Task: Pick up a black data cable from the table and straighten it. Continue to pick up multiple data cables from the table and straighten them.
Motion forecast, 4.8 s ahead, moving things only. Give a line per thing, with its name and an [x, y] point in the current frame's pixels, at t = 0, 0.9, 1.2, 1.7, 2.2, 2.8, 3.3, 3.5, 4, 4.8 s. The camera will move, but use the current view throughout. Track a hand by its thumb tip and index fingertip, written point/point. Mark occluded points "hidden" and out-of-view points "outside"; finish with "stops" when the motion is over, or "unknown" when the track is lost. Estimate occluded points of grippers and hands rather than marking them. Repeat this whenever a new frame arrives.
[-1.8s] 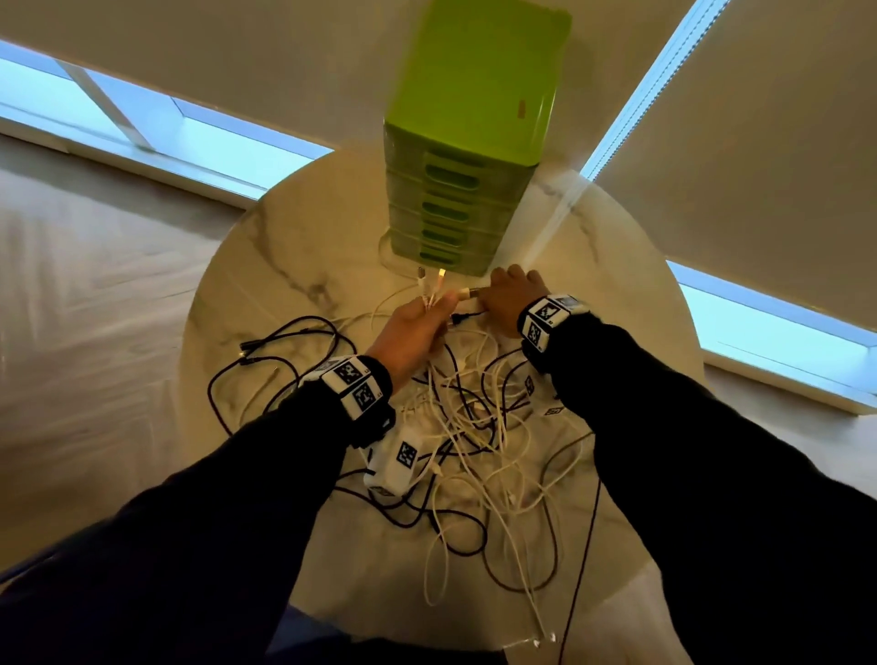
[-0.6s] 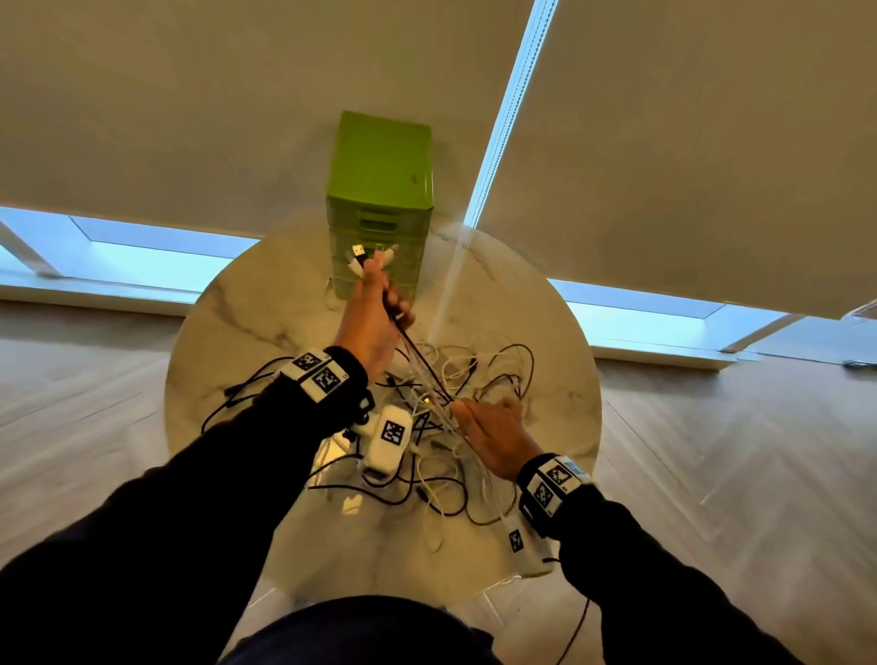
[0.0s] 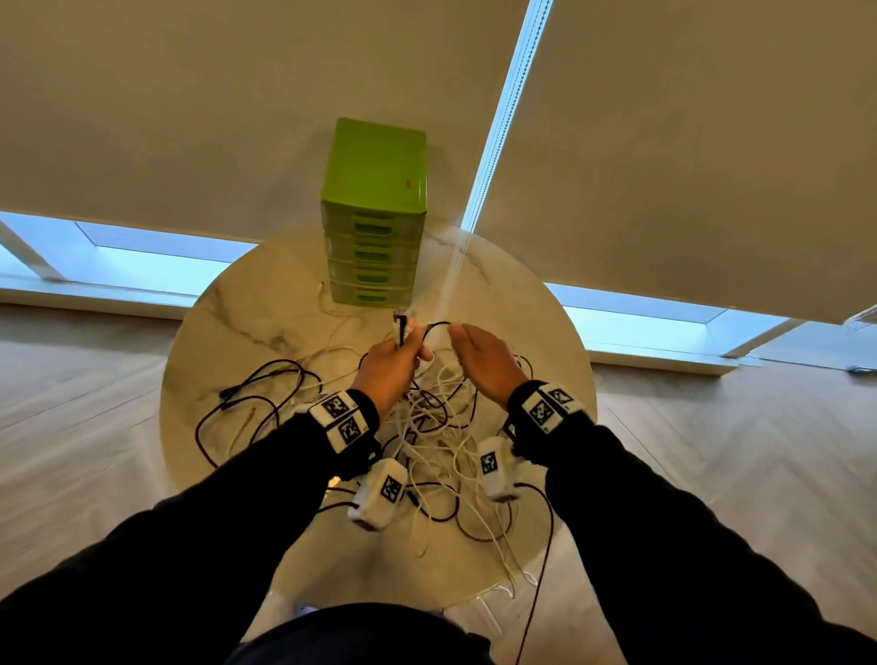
bundle of data cables: [407, 370] [375, 323] [403, 351] [385, 343] [376, 318] [397, 334] [360, 322] [393, 356] [404, 358] [547, 418]
black data cable: [438, 325] [439, 341] [436, 344] [416, 304] [433, 316] [433, 338] [424, 338] [440, 418] [439, 386] [574, 467]
left hand: [422, 318]/[434, 354] [364, 233]/[392, 238] [430, 299]/[434, 336] [391, 280]/[405, 300] [356, 241]/[370, 250] [401, 250]/[415, 258] [361, 234]/[365, 234] [413, 289]/[417, 289] [440, 322]/[435, 305] [604, 362]/[597, 391]
right hand: [451, 324]/[455, 354] [477, 353]/[484, 383] [436, 307]/[448, 337] [424, 313]/[430, 342] [479, 352]/[471, 348] [435, 386]/[443, 391] [476, 374]/[473, 386] [457, 341]/[456, 355] [446, 305]/[443, 317] [599, 483]/[599, 502]

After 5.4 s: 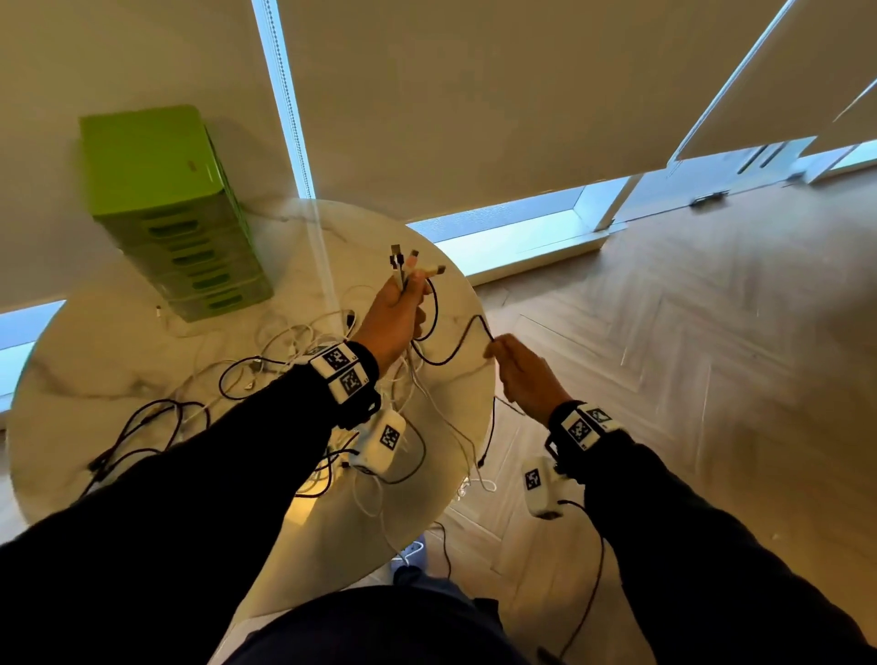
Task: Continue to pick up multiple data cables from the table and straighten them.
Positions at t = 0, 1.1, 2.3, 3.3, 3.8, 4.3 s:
bundle of data cables: [410, 350] [384, 329] [389, 302] [377, 309] [255, 358] [283, 361]
black data cable: [466, 335] [438, 326] [433, 330] [413, 339] [291, 375] [391, 380]
left hand: [418, 269]/[429, 287] [379, 257]/[395, 272] [355, 223]/[349, 228] [357, 238]/[344, 252] [221, 277]/[203, 281] [280, 315]/[270, 299]
right hand: [496, 344]/[488, 359] [451, 339]/[449, 355] [478, 386]/[485, 380] [457, 384]/[452, 368] [337, 420]/[361, 413] [355, 334]/[348, 332]

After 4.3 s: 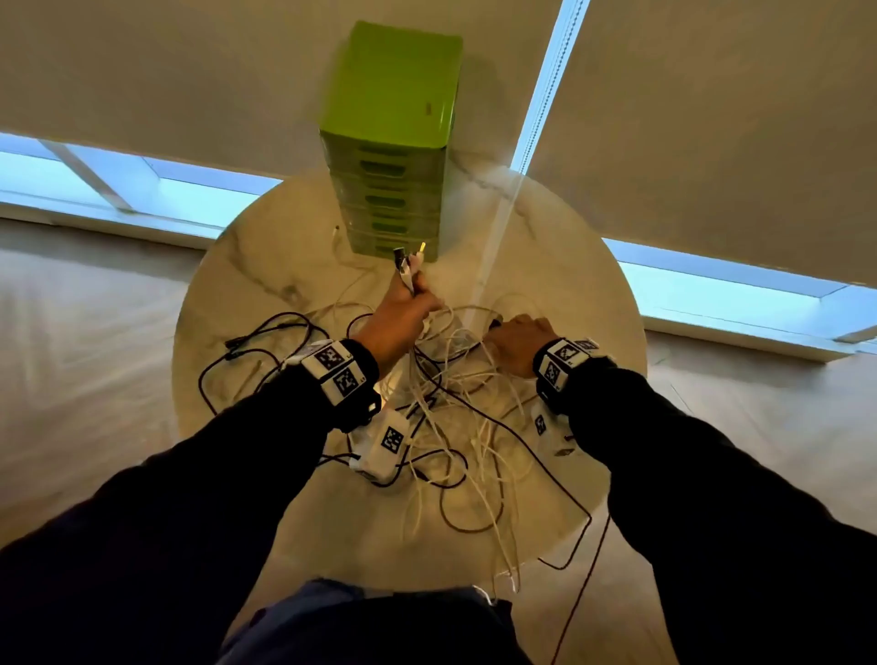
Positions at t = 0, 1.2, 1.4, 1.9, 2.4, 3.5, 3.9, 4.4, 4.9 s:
bundle of data cables: [414, 350] [432, 362] [438, 366] [423, 385] [415, 392] [370, 325] [322, 315] [376, 351] [343, 328]
black data cable: [507, 432] [520, 433] [525, 437] hidden hidden hidden [406, 413] [419, 418] [431, 424]
black data cable: [491, 329] [485, 336] [486, 296] [461, 306] [468, 368] [399, 357] [395, 327] [394, 290] [430, 298]
left hand: [434, 304]/[433, 281] [462, 312]/[467, 288] [478, 321]/[480, 304] [485, 315]/[458, 356] [439, 344]/[430, 334] [350, 217]/[361, 267] [320, 184]/[324, 236] [369, 242]/[373, 280] [360, 213]/[350, 257]
right hand: [494, 348]/[488, 339] [519, 339]/[512, 332] [502, 293]/[510, 279] [482, 318]/[484, 300] [505, 307]/[497, 305] [438, 385]/[430, 409] [470, 348]/[472, 377] [384, 339]/[386, 361] [490, 304]/[483, 334]

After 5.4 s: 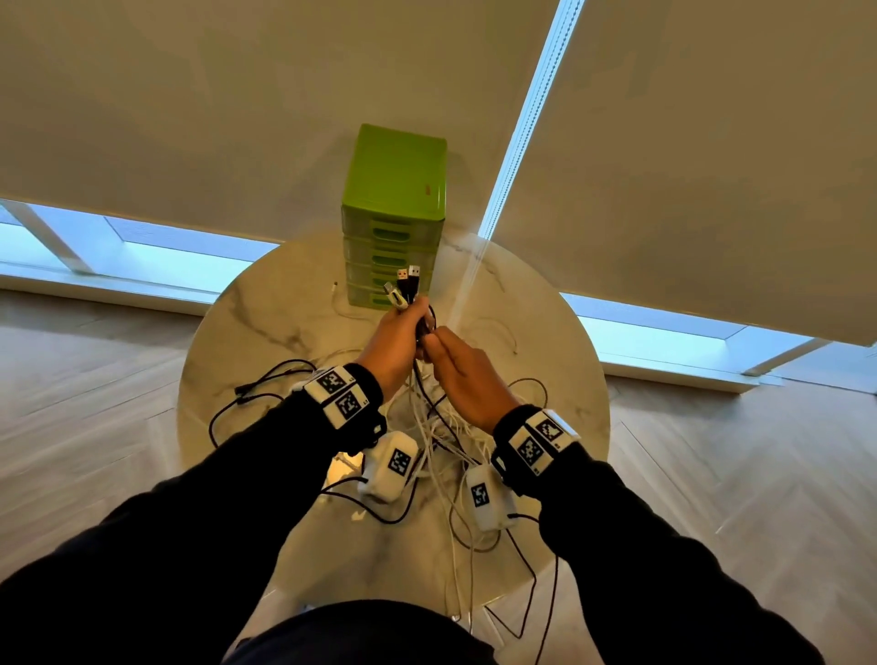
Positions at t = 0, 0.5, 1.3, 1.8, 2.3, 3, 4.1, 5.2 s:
bundle of data cables: [415, 373] [375, 341] [389, 363] [399, 381] [485, 398] [553, 471] [524, 408] [555, 387]
black data cable: [460, 444] [458, 452] [460, 488] [457, 496] [520, 531] [583, 558] [573, 498] hidden
black data cable: [430, 326] [455, 329] [441, 340] [443, 367] [571, 361] [602, 438] [580, 405] [594, 423]
left hand: [420, 295]/[425, 324] [376, 247]/[374, 278] [410, 282]/[410, 298] [432, 298]/[432, 303] [543, 319]/[542, 335] [621, 411]/[620, 431] [556, 341]/[572, 371] [560, 312]/[550, 333]
right hand: [429, 339]/[423, 356] [498, 364]/[498, 388] [457, 376]/[461, 395] [490, 357]/[494, 321] [555, 399]/[551, 413] [552, 460]/[548, 451] [589, 425]/[582, 434] [647, 472]/[655, 484]

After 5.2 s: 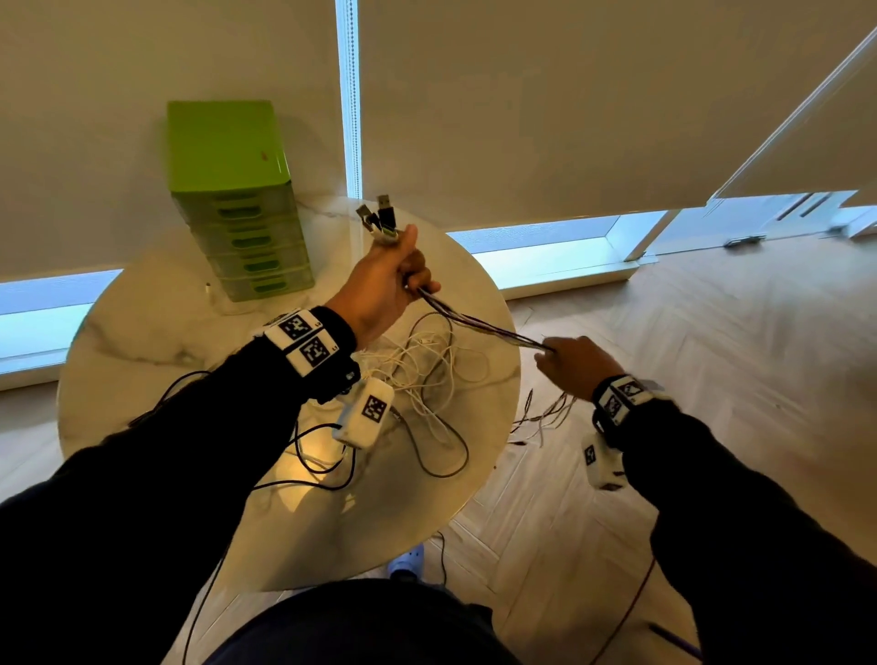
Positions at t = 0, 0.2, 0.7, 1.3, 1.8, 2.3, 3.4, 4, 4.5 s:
bundle of data cables: [438, 306] [418, 320] [323, 353] [308, 365] [319, 367] [332, 361] [272, 342] [293, 316] [283, 352]
black data cable: [480, 325] [444, 351] [371, 372] hidden hidden hidden hidden hidden hidden
white data cable: hidden hidden hidden [379, 360] [376, 311] [331, 314] [339, 316] [323, 316] [330, 277]
left hand: [411, 231]/[406, 252] [387, 223]/[394, 245] [293, 259]/[286, 286] [302, 299]/[286, 313] [313, 327]/[308, 320] [338, 304]/[327, 310] [265, 249]/[265, 286] [258, 250]/[270, 274] [283, 266]/[297, 274]
right hand: [541, 353]/[551, 362] [488, 420]/[477, 410] [424, 420]/[433, 410] [387, 387]/[384, 384] [383, 290]/[386, 295] [335, 314]/[327, 315] [370, 310]/[382, 329] [344, 339]/[350, 351] [356, 291]/[368, 313]

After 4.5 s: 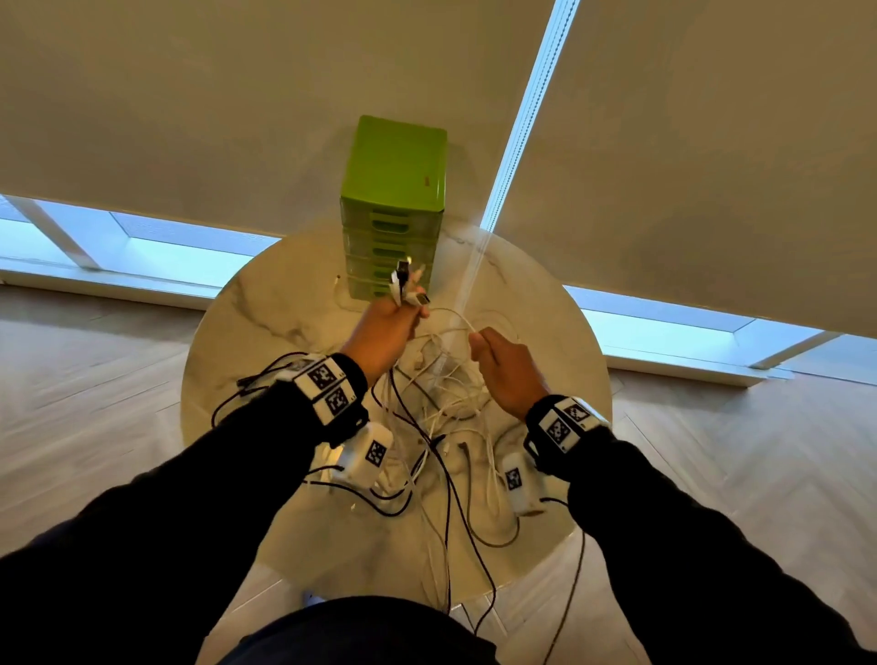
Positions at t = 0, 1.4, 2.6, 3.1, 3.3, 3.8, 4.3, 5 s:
bundle of data cables: [391, 373] [433, 397] [573, 462] [567, 455] [571, 465] [561, 434] [561, 441] [575, 397]
white data cable: [455, 314] [495, 346] [611, 460] [662, 477] [608, 492] [599, 440] [604, 482] [618, 444]
left hand: [417, 292]/[427, 305] [462, 308]/[472, 303] [636, 389]/[639, 386] [617, 386]/[622, 413] [623, 408]/[627, 438] [584, 362]/[598, 391] [592, 361]/[588, 391] [567, 298]/[569, 316]
right hand: [474, 334]/[476, 357] [511, 316]/[491, 331] [601, 477]/[602, 466] [665, 531]/[666, 527] [596, 503]/[619, 450] [612, 455]/[602, 464] [585, 524]/[613, 447] [646, 483]/[658, 492]

